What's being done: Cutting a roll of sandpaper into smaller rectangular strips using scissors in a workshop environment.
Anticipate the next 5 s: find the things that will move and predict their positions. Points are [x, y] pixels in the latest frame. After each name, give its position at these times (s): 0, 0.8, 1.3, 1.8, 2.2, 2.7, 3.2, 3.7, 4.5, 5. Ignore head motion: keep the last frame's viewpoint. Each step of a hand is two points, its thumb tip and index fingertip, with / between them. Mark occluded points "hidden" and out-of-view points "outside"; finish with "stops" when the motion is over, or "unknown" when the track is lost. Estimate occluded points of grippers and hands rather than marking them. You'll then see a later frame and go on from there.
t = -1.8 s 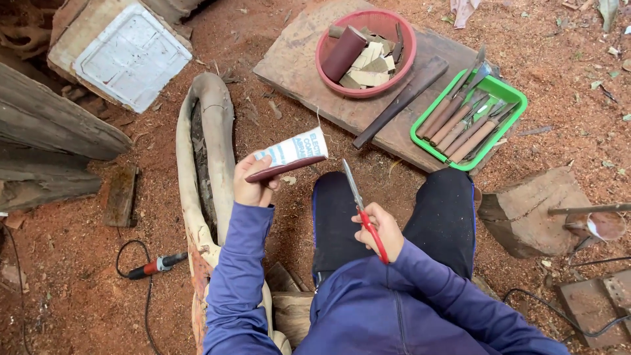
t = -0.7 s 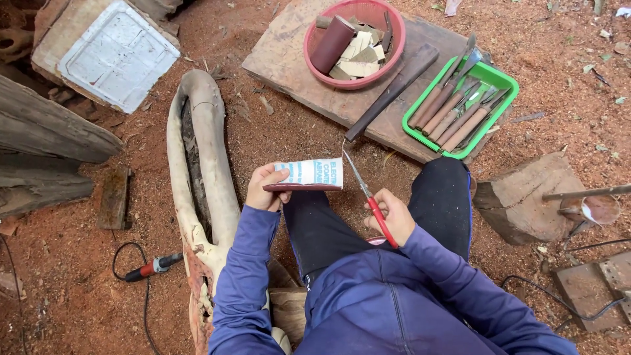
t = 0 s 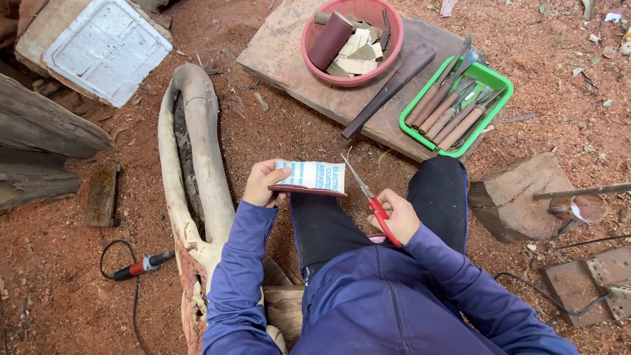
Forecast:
red-handled scissors: [373, 200] [391, 234] [383, 244] stops
maroon sandpaper piece with printed backing: [311, 178] [343, 163] [398, 191] [405, 183] [426, 174] [431, 181] [423, 194] [418, 195] [409, 185] [392, 162]
left hand: [291, 169]/[294, 168] [316, 158]/[319, 146] [366, 174]/[373, 162] [377, 179]/[372, 178] [406, 185]/[405, 183] [413, 188]/[416, 180] [419, 201]/[415, 185] [419, 203]/[414, 192] [407, 196]/[405, 186] [388, 169]/[388, 168]
right hand: [370, 221]/[374, 208] [398, 251]/[399, 223] [454, 178]/[427, 172] [440, 173]/[437, 168] [427, 165]/[432, 175] [437, 173]/[428, 180] [442, 172]/[434, 178] [427, 185]/[427, 170] [421, 203]/[414, 201] [425, 198]/[417, 187]

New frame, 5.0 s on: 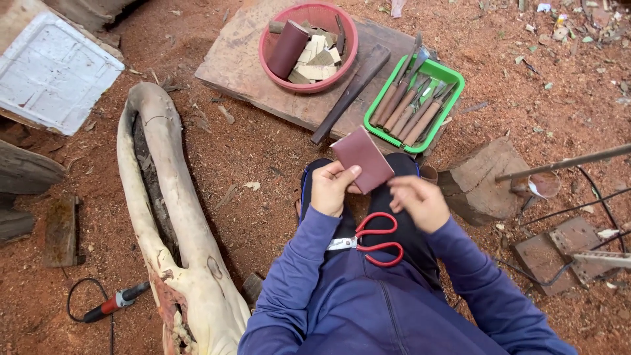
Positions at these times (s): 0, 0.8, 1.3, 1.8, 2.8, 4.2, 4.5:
red-handled scissors: [363, 241] [382, 202] [384, 191] [385, 187] [386, 191] [412, 162] [432, 150]
maroon sandpaper piece with printed backing: [362, 160] [322, 113] [351, 123] [359, 129] [366, 138] [376, 159] [369, 154]
left hand: [359, 167]/[358, 165] [317, 123]/[314, 121] [347, 131]/[345, 132] [355, 135]/[352, 136] [362, 143]/[359, 143] [375, 168]/[380, 157] [375, 155]/[370, 145]
right hand: [397, 191]/[389, 181] [379, 223]/[372, 205] [374, 207]/[373, 170] [379, 203]/[375, 170] [382, 211]/[372, 175] [393, 182]/[390, 155] [405, 168]/[416, 136]

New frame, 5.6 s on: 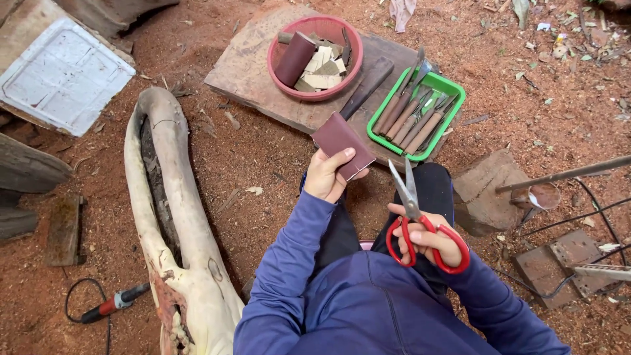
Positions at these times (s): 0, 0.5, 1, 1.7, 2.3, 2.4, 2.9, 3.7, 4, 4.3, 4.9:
red-handled scissors: [414, 216] [408, 220] [408, 219] [396, 220] [398, 222] [401, 222] [437, 193] [432, 179] [434, 187] [434, 189] [412, 209]
maroon sandpaper piece with printed backing: [343, 146] [345, 148] [347, 150] [350, 160] [354, 161] [351, 159] [353, 156] [383, 173] [386, 180] [385, 181] [359, 148]
left hand: [354, 151]/[350, 142] [353, 152]/[351, 144] [356, 157]/[353, 148] [361, 170]/[361, 159] [365, 171]/[364, 159] [362, 168]/[361, 156] [360, 162]/[354, 155] [373, 198]/[378, 176] [383, 195]/[380, 192] [383, 196]/[382, 191] [361, 168]/[359, 163]
right hand: [412, 235]/[391, 218] [406, 242]/[384, 227] [406, 241]/[386, 228] [395, 248]/[376, 231] [395, 247]/[378, 232] [407, 252]/[377, 219] [417, 215]/[416, 187] [404, 189]/[419, 155] [406, 193]/[421, 162] [405, 197]/[422, 166] [399, 229]/[401, 195]

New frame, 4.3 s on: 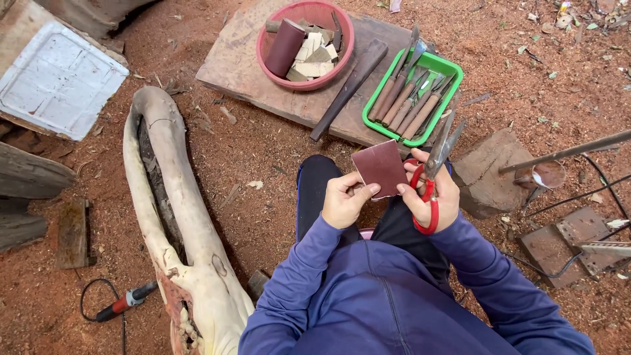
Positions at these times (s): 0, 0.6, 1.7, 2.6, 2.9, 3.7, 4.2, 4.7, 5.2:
red-handled scissors: [431, 175] [410, 196] [394, 203] [393, 202] [393, 202] [392, 202] [424, 236] [418, 254] [413, 260]
maroon sandpaper piece with printed backing: [381, 170] [352, 137] [369, 150] [369, 151] [369, 151] [369, 153] [352, 145] [379, 154] [381, 161]
left hand: [379, 185]/[378, 180] [355, 157]/[352, 152] [369, 167]/[368, 162] [369, 168]/[368, 163] [369, 168]/[368, 163] [368, 168]/[367, 166] [350, 161]/[350, 163] [370, 167]/[372, 168] [375, 177]/[375, 166]
right hand: [401, 184]/[417, 151] [398, 217]/[399, 182] [389, 220]/[386, 185] [390, 223]/[382, 185] [390, 224]/[382, 186] [393, 224]/[382, 190] [433, 256]/[421, 218] [430, 267]/[409, 247] [418, 256]/[409, 240]

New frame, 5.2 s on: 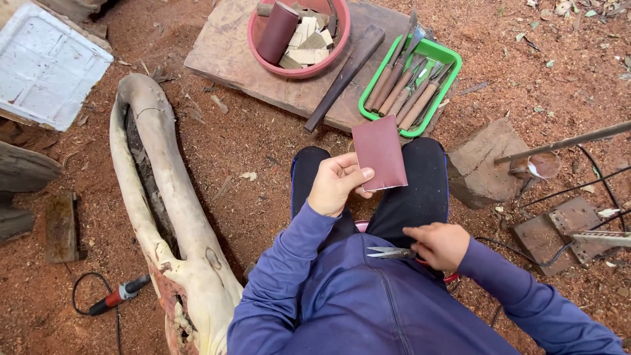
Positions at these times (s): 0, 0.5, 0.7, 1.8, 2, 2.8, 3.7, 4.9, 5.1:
maroon sandpaper piece with printed backing: [380, 154] [388, 168] [391, 180] [460, 119] [448, 122] [420, 154] [356, 118] [413, 181] [414, 180]
curled sandpaper strip: hidden hidden hidden [399, 101] [414, 85] [417, 78] stops
short maroon sandpaper strip: hidden hidden hidden hidden hidden hidden [427, 99] [403, 99] [403, 99]
left hand: [374, 170]/[374, 159] [395, 199]/[395, 202] [396, 206]/[395, 217] [407, 126]/[385, 113] [406, 101]/[397, 91] [421, 144]/[425, 128] [342, 93]/[351, 102] [373, 186]/[385, 185] [375, 188]/[388, 186]
right hand: [416, 249]/[406, 232] [399, 191]/[401, 200] [403, 203]/[401, 207] [450, 141]/[453, 141] [443, 143]/[459, 151] [431, 144]/[436, 144] [434, 91]/[442, 86] [440, 186]/[446, 163] [443, 185]/[453, 164]

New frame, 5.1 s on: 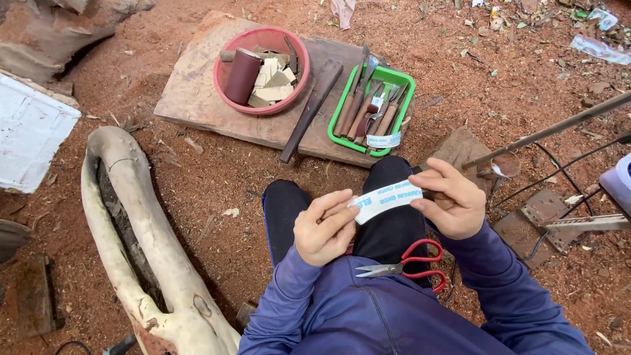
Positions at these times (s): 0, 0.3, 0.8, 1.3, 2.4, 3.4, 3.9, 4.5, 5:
red-handled scissors: [402, 268] [402, 268] [402, 268] [402, 268] [402, 268] [402, 268] [402, 268] [401, 263] [414, 247]
maroon sandpaper piece with printed backing: [385, 200] [385, 197] [385, 197] [384, 192] [379, 188] [379, 192] [378, 195] [314, 179] [306, 171]
left hand: [349, 213]/[360, 209] [358, 212]/[352, 198] [353, 210]/[349, 198] [352, 204]/[339, 186] [365, 194]/[365, 192] [376, 205]/[365, 181] [370, 199]/[369, 188] [310, 178]/[310, 183] [303, 170]/[303, 177]
right hand: [412, 200]/[417, 179] [414, 199]/[422, 180] [420, 193]/[423, 179] [419, 187]/[421, 181] [377, 193]/[384, 195] [380, 196]/[383, 204] [387, 194]/[384, 204] [426, 270]/[402, 244] [424, 262]/[413, 239]

